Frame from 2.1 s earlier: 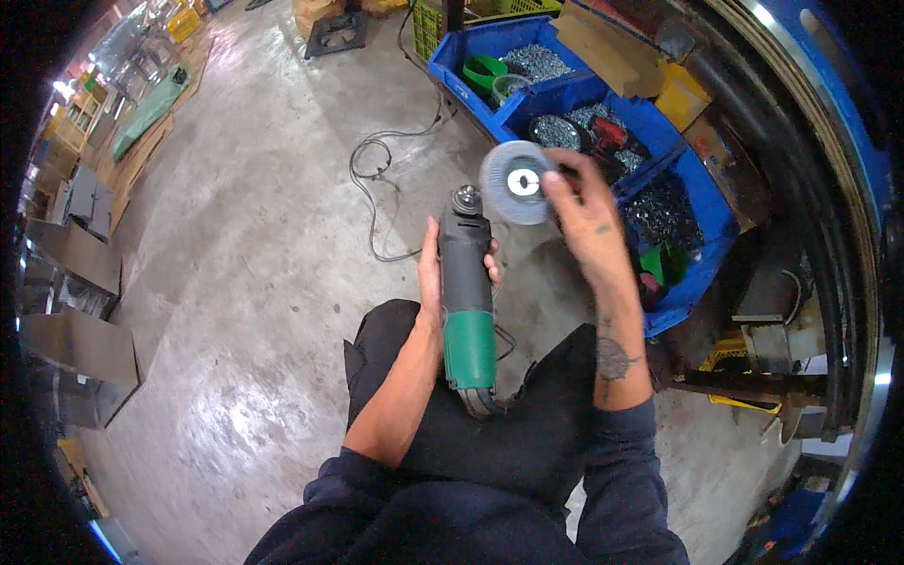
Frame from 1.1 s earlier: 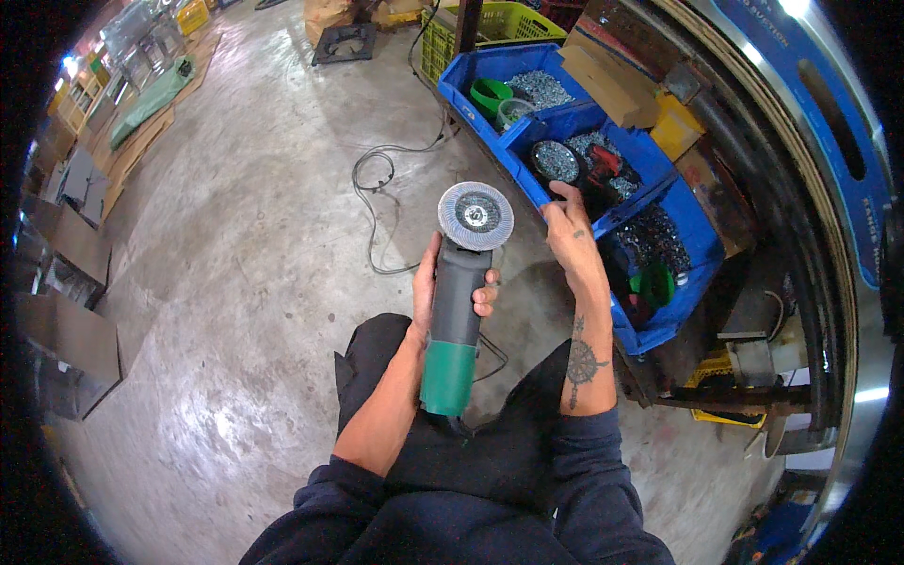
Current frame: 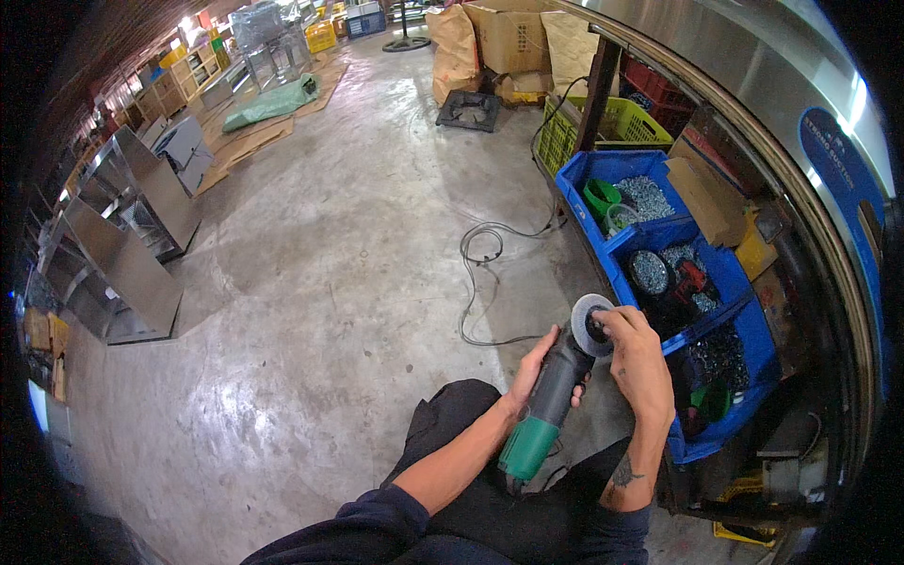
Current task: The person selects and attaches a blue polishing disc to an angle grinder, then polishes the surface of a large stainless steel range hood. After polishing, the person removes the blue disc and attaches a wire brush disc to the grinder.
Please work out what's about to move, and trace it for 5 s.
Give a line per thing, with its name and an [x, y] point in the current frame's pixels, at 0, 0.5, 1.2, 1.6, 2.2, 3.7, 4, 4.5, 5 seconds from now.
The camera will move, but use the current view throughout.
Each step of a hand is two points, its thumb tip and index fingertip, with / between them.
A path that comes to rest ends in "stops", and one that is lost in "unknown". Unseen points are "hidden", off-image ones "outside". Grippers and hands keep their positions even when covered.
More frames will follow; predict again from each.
blue-grey polishing disc: [595, 325] [601, 330] [603, 332] [602, 333] [604, 333] [612, 340] [608, 339] [600, 328] [603, 324]
small dark lock nut: [597, 325] [604, 329] [609, 331] [608, 332] [609, 332] [614, 339] [613, 337] [605, 328] hidden
left hand: [551, 326]/[585, 354] [557, 329]/[589, 359] [559, 331]/[595, 362] [559, 331]/[595, 363] [561, 332]/[597, 364] [565, 334]/[599, 369] [564, 334]/[598, 369] [552, 327]/[589, 355] [547, 324]/[580, 340]
right hand: [615, 341]/[602, 318] [619, 339]/[612, 322] [620, 337]/[618, 325] [620, 337]/[621, 326] [622, 334]/[630, 327] [637, 322]/[651, 338] [625, 329]/[643, 341] [621, 336]/[629, 325] [604, 344]/[609, 310]

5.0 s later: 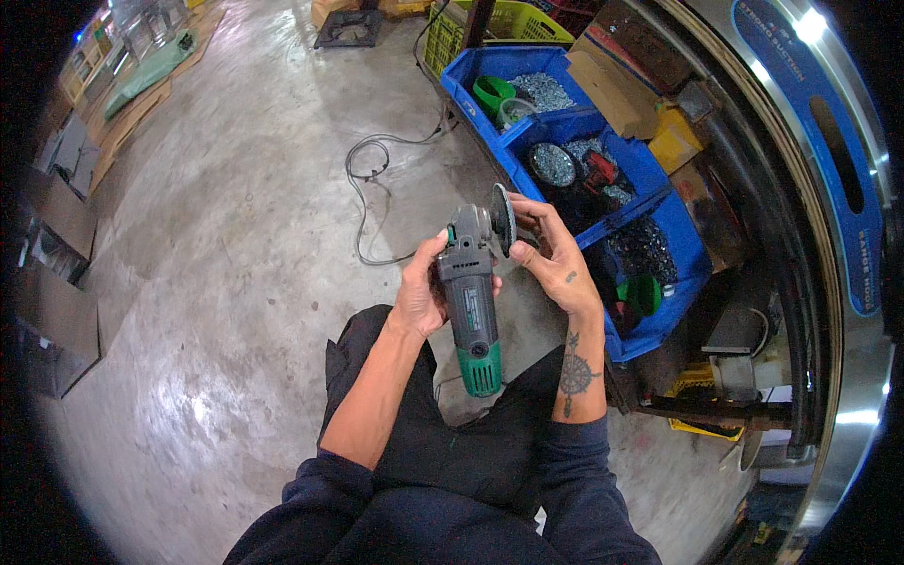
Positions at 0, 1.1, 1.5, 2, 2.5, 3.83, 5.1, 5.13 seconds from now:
green and grey angle grinder: [470, 299] [481, 316] [426, 310] [425, 409] hidden hidden hidden hidden
blue-grey polishing disc: [503, 220] [509, 251] [405, 214] [409, 312] hidden hidden hidden hidden
small dark lock nut: hidden hidden [403, 210] [409, 318] [708, 409] hidden hidden hidden
left hand: [437, 229]/[480, 241] [447, 239]/[490, 252] [360, 246]/[425, 240] [357, 352]/[421, 346] [197, 553]/[618, 521] [843, 401]/[763, 407] outside outside
right hand: [507, 242]/[508, 204] [528, 224]/[510, 225] [507, 224]/[465, 242] [452, 356]/[427, 368] unknown

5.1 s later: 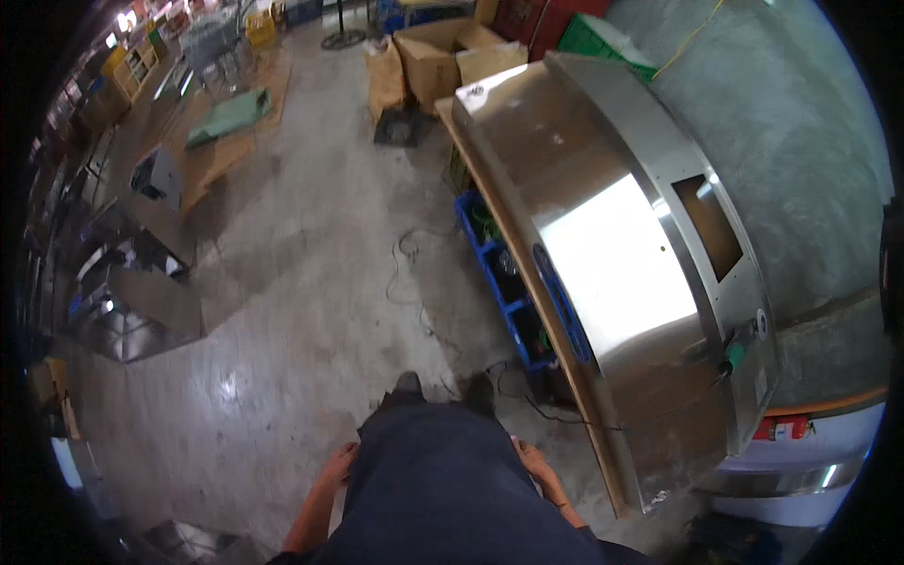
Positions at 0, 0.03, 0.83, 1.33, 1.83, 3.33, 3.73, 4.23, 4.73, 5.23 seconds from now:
left hand: [358, 435]/[355, 430] [356, 450]/[355, 444] [387, 489]/[383, 475] [387, 500]/[381, 489] [389, 512]/[384, 504] [376, 527]/[380, 524] [368, 516]/[374, 517] [411, 409]/[409, 408] [440, 430]/[417, 446] [457, 432]/[458, 430]
right hand: [510, 431]/[519, 427] [512, 441]/[518, 439] [531, 486]/[526, 472] [534, 496]/[537, 487] [536, 501]/[537, 490] [556, 503]/[538, 488] [554, 507]/[539, 495] [547, 458]/[545, 453] [525, 436]/[524, 441] [529, 457]/[535, 456]

